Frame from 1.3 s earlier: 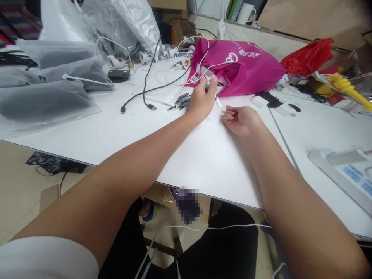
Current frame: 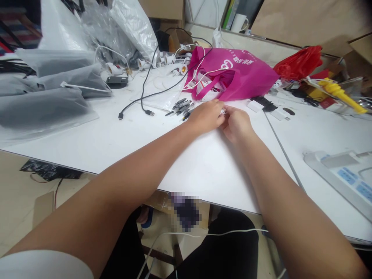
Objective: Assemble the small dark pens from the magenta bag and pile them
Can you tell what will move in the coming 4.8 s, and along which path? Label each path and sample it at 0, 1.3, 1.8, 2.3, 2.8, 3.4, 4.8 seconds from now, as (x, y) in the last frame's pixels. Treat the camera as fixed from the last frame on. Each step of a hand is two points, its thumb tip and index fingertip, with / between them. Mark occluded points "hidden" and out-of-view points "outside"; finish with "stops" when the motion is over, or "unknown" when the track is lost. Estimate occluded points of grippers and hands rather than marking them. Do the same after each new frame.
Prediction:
left hand: (219, 113)/(223, 110) (206, 104)/(210, 102) (201, 100)/(201, 98) (219, 117)/(221, 116) (213, 117)/(215, 111) (207, 99)/(203, 97) (188, 90)/(192, 90)
right hand: (221, 109)/(222, 105) (220, 104)/(224, 105) (224, 106)/(226, 106) (232, 106)/(233, 106) (229, 105)/(231, 105) (231, 107)/(230, 106) (208, 126)/(202, 122)

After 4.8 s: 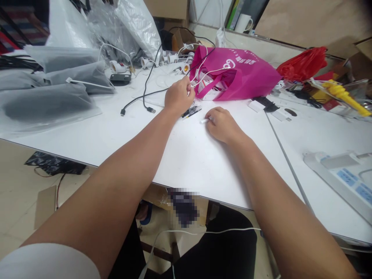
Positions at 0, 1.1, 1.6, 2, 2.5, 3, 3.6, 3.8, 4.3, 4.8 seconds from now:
small white tube: (205, 121) (211, 112) (211, 112) (209, 115) stops
left hand: (189, 89)/(194, 89) (197, 110)/(199, 108) (201, 107)/(201, 105) unknown
right hand: (208, 124)/(203, 121) (213, 117)/(210, 115) (209, 115)/(210, 113) (213, 110)/(215, 109) (215, 110)/(216, 110) (215, 111)/(216, 110) (211, 96)/(211, 105) (211, 94)/(210, 105) (216, 96)/(218, 103) (215, 101)/(217, 102)

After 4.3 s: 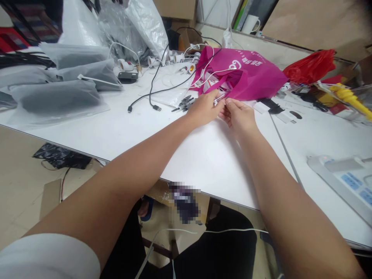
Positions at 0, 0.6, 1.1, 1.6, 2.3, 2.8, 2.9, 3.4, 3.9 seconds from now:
small dark pen: hidden hidden hidden hidden hidden hidden hidden (208, 118) (200, 115)
left hand: (223, 103)/(220, 105) (216, 89)/(218, 94) (222, 94)/(217, 106) (225, 98)/(220, 107) (229, 87)/(221, 107) (227, 85)/(223, 101) (227, 86)/(221, 101) (222, 87)/(212, 97) (202, 77)/(194, 88)
right hand: (221, 96)/(222, 103) (220, 101)/(222, 102) (220, 98)/(217, 99) (226, 95)/(225, 93) (220, 95)/(225, 98) (222, 93)/(221, 98) (224, 92)/(223, 96) (219, 102)/(220, 105) (207, 119)/(199, 113)

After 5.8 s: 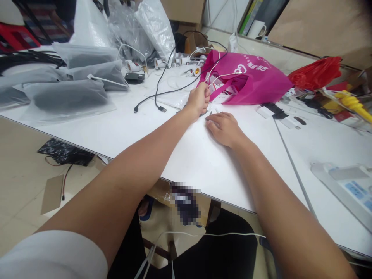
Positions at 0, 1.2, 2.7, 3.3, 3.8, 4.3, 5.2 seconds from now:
small clear plastic sleeve: hidden hidden (217, 91) (224, 96) (226, 100) (234, 95) (240, 102)
small dark pen: (209, 115) (208, 124) (219, 108) (221, 108) (223, 114) (237, 95) (242, 101)
left hand: (208, 84)/(202, 94) (210, 84)/(200, 92) (216, 82)/(208, 90) (227, 92)/(221, 99) (232, 98)/(224, 104) (230, 88)/(224, 104) (236, 108)/(231, 118)
right hand: (208, 121)/(202, 122) (217, 132)/(214, 127) (221, 120)/(220, 113) (221, 118)/(222, 114) (220, 111)/(225, 105) (229, 99)/(236, 96) (234, 102)/(244, 103)

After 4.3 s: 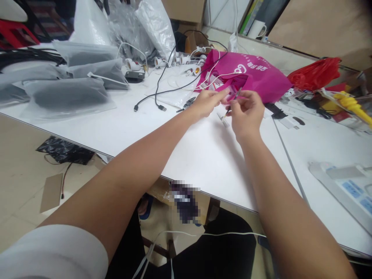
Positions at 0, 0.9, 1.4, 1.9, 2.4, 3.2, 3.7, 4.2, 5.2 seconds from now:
small clear plastic sleeve: (234, 95) (240, 102) (236, 102) (233, 92) (229, 94) (223, 97) hidden hidden hidden
small dark pen: (237, 95) (242, 100) (237, 95) (232, 90) hidden hidden (212, 115) (211, 116) (211, 119)
small dark pen: hidden hidden hidden hidden (198, 114) (241, 99) (246, 99) (246, 99) (231, 100)
left hand: (230, 88)/(224, 103) (236, 108)/(231, 118) (236, 104)/(228, 115) (229, 92)/(222, 104) (208, 77)/(204, 90) (218, 91)/(215, 100) (230, 109)/(222, 114) (230, 109)/(222, 115) (235, 105)/(227, 114)
right hand: (229, 99)/(236, 96) (234, 101)/(244, 103) (238, 92)/(238, 104) (231, 98)/(230, 101) (203, 121)/(195, 114) (227, 97)/(231, 101) (263, 80)/(246, 96) (253, 82)/(243, 99) (232, 89)/(227, 101)

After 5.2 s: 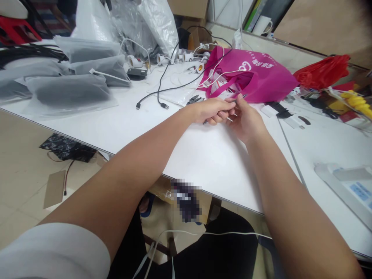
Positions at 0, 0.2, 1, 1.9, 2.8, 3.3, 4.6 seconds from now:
small dark pen: (214, 118) (214, 118) hidden hidden hidden (224, 120) hidden
small dark pen: (235, 98) (237, 97) hidden (242, 99) (245, 97) stops
left hand: (239, 103)/(231, 113) (241, 101)/(232, 113) (245, 106)/(236, 110) (246, 97)/(236, 108) (249, 98)/(233, 110) (244, 103)/(237, 114) (240, 113)/(234, 119)
right hand: (236, 87)/(231, 99) (236, 87)/(231, 99) (243, 87)/(241, 102) (250, 83)/(238, 99) (242, 87)/(239, 99) (243, 85)/(241, 100) (231, 93)/(234, 100)

